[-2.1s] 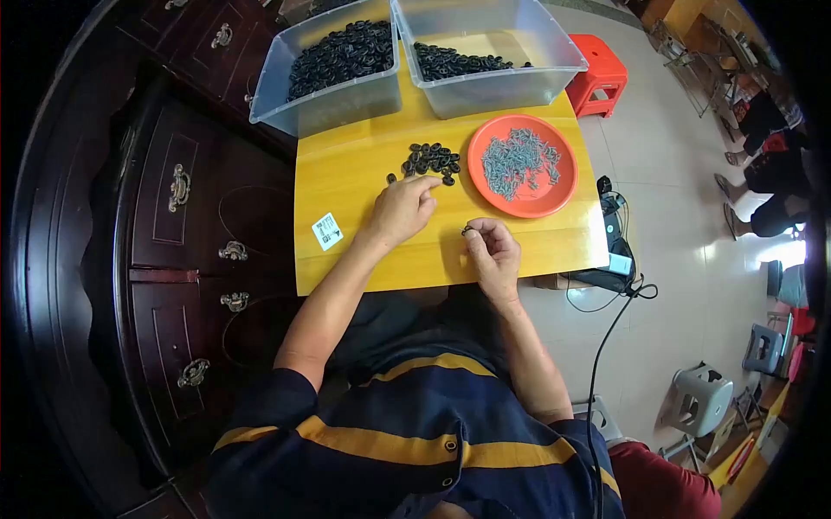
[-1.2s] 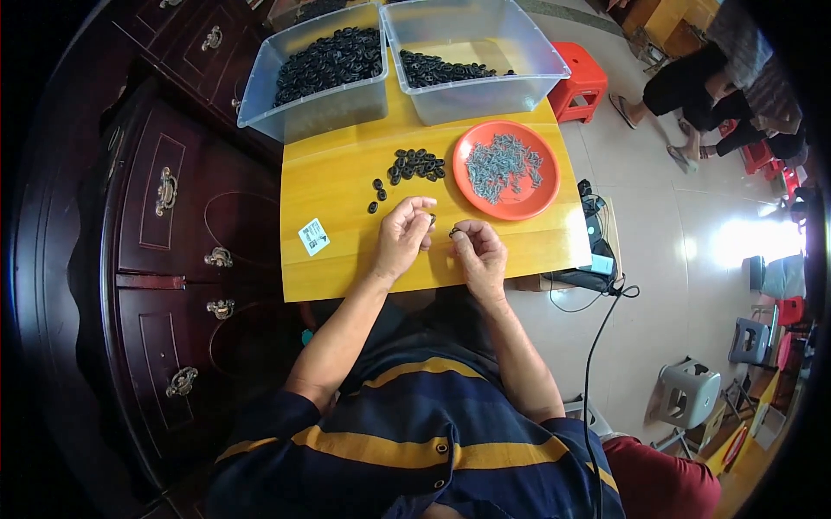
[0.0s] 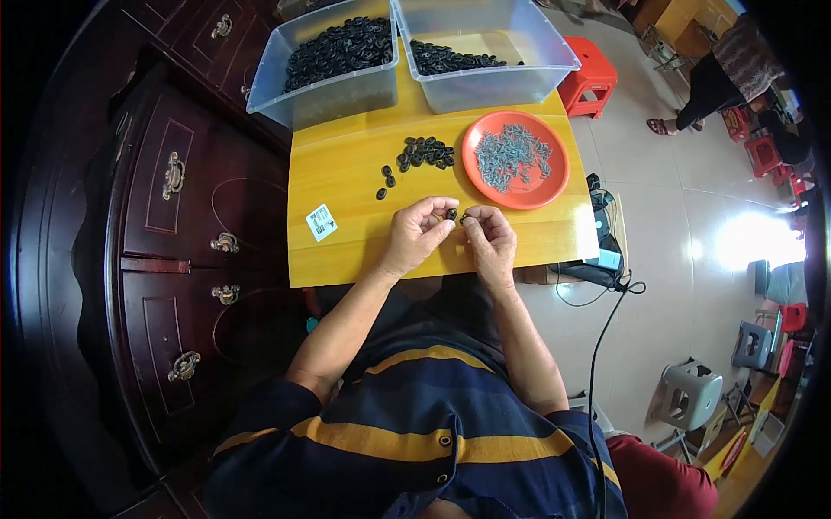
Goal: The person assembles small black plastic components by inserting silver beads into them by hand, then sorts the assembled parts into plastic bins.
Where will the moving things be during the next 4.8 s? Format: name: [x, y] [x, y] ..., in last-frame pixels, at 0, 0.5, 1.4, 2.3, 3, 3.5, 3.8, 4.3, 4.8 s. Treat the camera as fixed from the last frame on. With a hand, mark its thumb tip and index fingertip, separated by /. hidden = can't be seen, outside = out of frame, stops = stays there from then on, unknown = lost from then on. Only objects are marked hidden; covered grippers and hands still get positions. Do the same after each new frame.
left hand: [450, 223]/[454, 204] [453, 225]/[460, 208] [458, 227]/[459, 193] [459, 223]/[459, 206] [430, 226]/[430, 222] [390, 230]/[394, 228] [381, 285]/[385, 285] [334, 252]/[333, 253] [329, 230]/[327, 233]
right hand: [467, 220]/[468, 215] [466, 220]/[466, 215] [460, 211]/[455, 216] [465, 213]/[458, 216] [443, 225]/[443, 233] [482, 223]/[474, 225] [499, 238]/[492, 238] [473, 234]/[473, 228] [467, 223]/[466, 215]

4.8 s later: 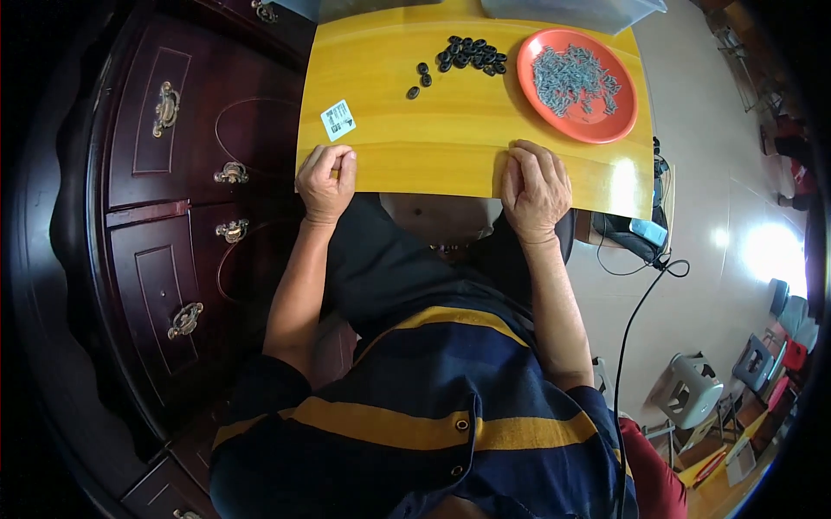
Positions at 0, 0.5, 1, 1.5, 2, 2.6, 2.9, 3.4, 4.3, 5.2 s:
left hand: [350, 153]/[348, 156] [301, 209]/[305, 208] [408, 265]/[399, 266] [449, 214]/[442, 214] [445, 250]/[442, 246] [321, 228]/[320, 223] outside [309, 93]/[295, 83] [312, 135]/[315, 134] [314, 135]/[299, 121]
right hand: [516, 161]/[517, 151] [520, 152]/[516, 145] [518, 157]/[516, 152] [548, 177]/[542, 174] [544, 190]/[539, 183] [522, 173]/[520, 162] [516, 183]/[517, 171] [521, 191]/[507, 203] [531, 196]/[525, 185] [543, 174]/[536, 164]

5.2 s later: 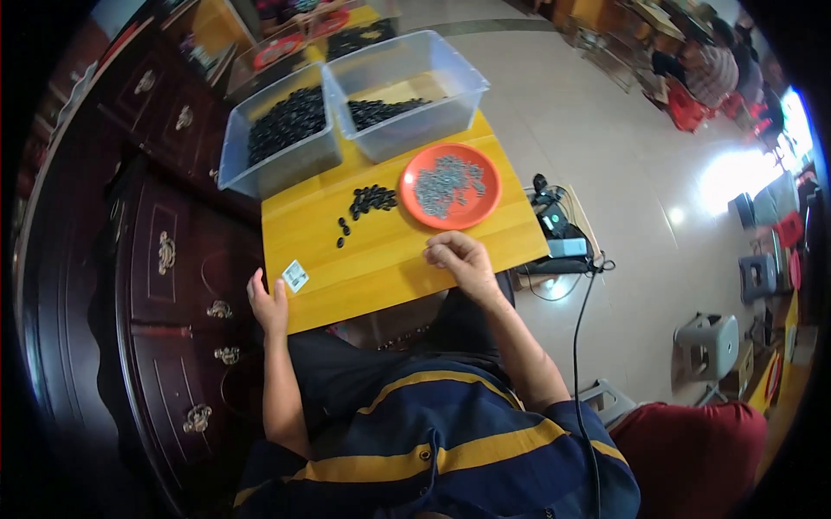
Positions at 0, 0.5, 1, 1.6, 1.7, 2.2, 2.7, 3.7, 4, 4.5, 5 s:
black plastic cord-lock housing: hidden hidden hidden hidden hidden [392, 206] [395, 217] [399, 240] [397, 242] stops
left hand: [276, 278]/[262, 269] [440, 211]/[439, 207] [466, 204]/[466, 202] [414, 249]/[408, 247] [391, 265]/[388, 264] [360, 249]/[359, 247] [357, 253]/[357, 250] [387, 253]/[386, 249] [385, 254]/[380, 245] [386, 252]/[378, 238] [389, 253]/[382, 238]
right hand: [437, 248]/[431, 244] [439, 244]/[438, 245] [437, 252]/[437, 256] [439, 239]/[438, 243] [428, 238]/[429, 240] [397, 225]/[399, 204] [388, 233]/[397, 231] [401, 244]/[402, 240] stops

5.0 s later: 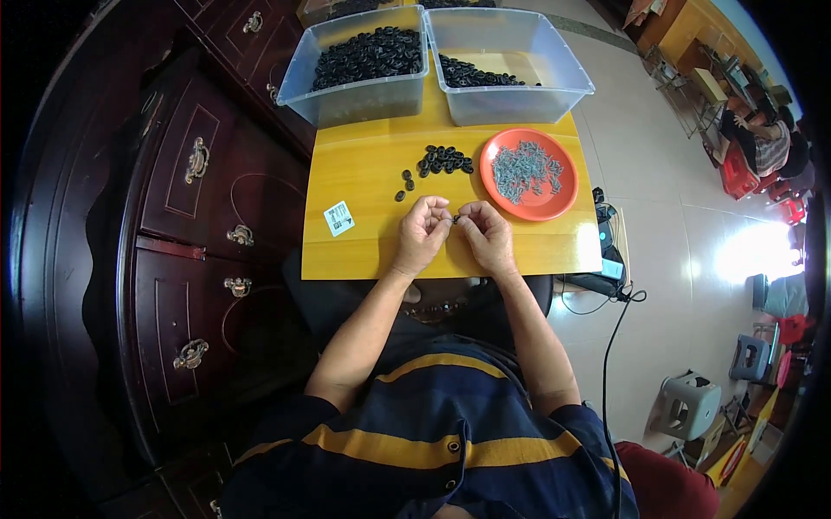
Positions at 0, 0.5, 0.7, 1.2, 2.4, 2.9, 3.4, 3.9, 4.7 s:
black plastic cord-lock insert: [423, 173] [423, 173] [423, 173] hidden [440, 211] [450, 218] [437, 216] [447, 215] [452, 220]
left hand: [449, 221]/[446, 203] [449, 223]/[447, 205] [449, 222]/[448, 202] [428, 196]/[425, 174] [444, 214]/[439, 205] [452, 228]/[453, 211] [439, 224]/[442, 214] [446, 221]/[448, 214] [454, 229]/[453, 212]

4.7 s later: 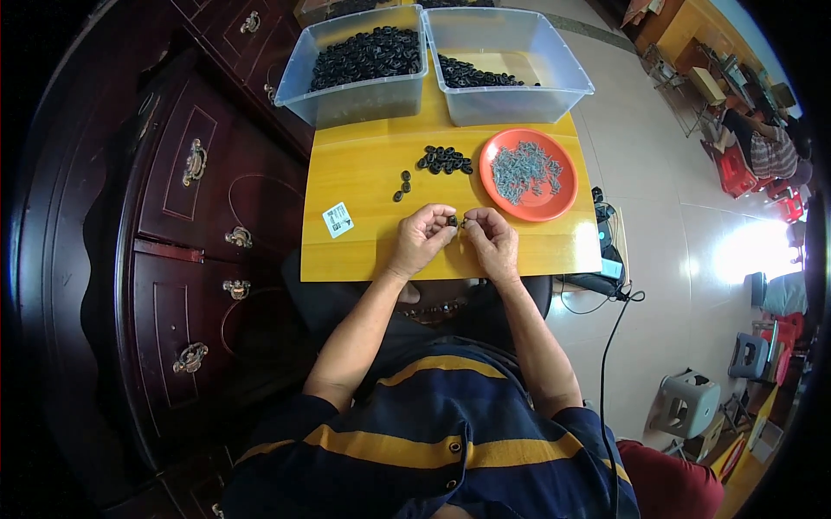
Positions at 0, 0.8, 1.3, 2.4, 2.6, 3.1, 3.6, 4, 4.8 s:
black plastic cord-lock housing: [464, 223] [460, 222] [458, 221] [454, 224] [452, 224] [454, 225] [450, 225] [387, 87] hidden
black plastic cord-lock insert: [452, 221] [455, 222] [455, 222] [450, 224] [448, 224] [450, 225] [446, 225] [386, 86] hidden
left hand: [453, 229]/[453, 213] [454, 231]/[459, 214] [459, 237]/[460, 205] [456, 230]/[456, 213] [454, 230]/[455, 215] [454, 234]/[454, 217] [451, 232]/[454, 220] [395, 104]/[390, 81] [443, 170]/[444, 166]

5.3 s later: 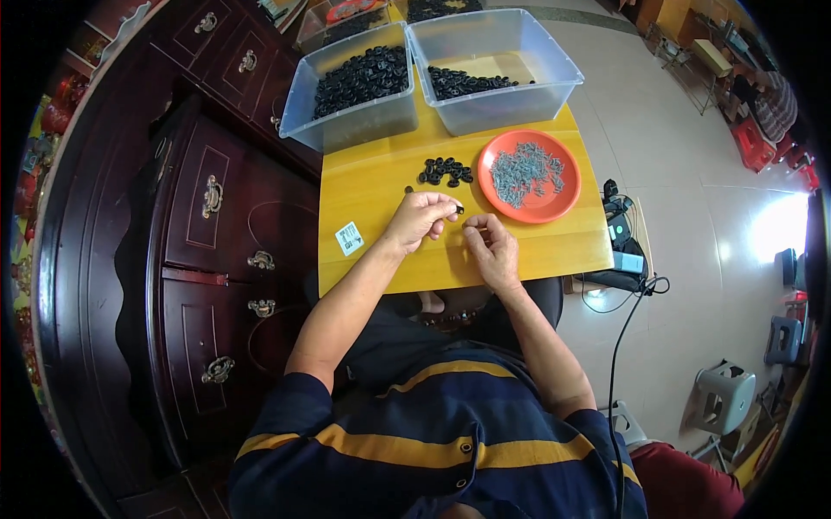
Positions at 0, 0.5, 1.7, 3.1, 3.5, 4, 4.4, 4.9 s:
black plastic cord-lock housing: [460, 209] [471, 225] hidden [470, 230] stops
left hand: [452, 204]/[458, 208] [473, 218]/[474, 223] [522, 202]/[520, 201] [457, 232]/[455, 215] [459, 229]/[457, 214] stops

